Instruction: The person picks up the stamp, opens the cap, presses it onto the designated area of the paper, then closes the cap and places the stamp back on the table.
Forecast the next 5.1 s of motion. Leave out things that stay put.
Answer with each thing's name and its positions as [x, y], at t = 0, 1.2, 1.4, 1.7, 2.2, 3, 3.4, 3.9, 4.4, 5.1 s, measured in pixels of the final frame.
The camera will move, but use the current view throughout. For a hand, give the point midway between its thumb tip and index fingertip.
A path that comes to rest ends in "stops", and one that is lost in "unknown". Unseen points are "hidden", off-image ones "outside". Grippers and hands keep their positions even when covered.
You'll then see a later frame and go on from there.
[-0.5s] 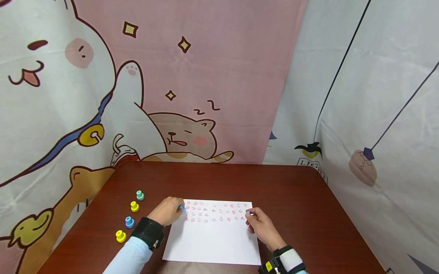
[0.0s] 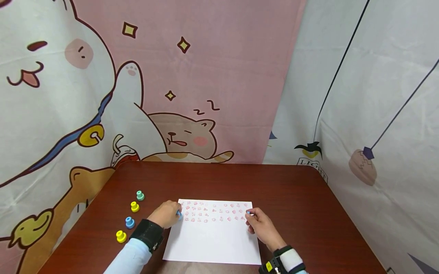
light blue stamp: [179, 215] hidden hidden hidden [182, 216] [180, 208] [191, 205] [211, 204] [223, 208] [229, 214]
light blue stamp cap: [248, 212] [247, 215] [248, 215] [248, 214] [249, 215] [249, 214] [248, 214] [247, 213] [243, 213] [236, 215]
left hand: [181, 216] [183, 216] [183, 216] [183, 217] [183, 217] [183, 211] [196, 207] [215, 206] [227, 211] [234, 217]
right hand: [249, 216] [248, 217] [249, 217] [248, 217] [250, 217] [250, 217] [249, 216] [248, 216] [243, 216] [236, 216]

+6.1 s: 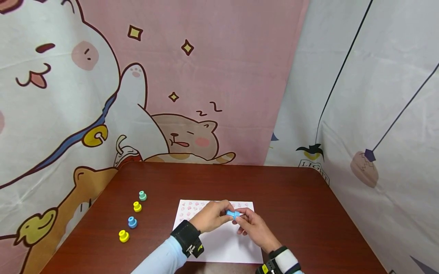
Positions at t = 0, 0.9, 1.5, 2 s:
light blue stamp: [231, 214] [204, 201] [172, 190] [165, 195]
light blue stamp cap: [237, 215] [209, 203] [174, 194] hidden
left hand: [236, 217] [210, 203] [175, 192] [165, 194]
right hand: [237, 216] [251, 230] [253, 232] [254, 233]

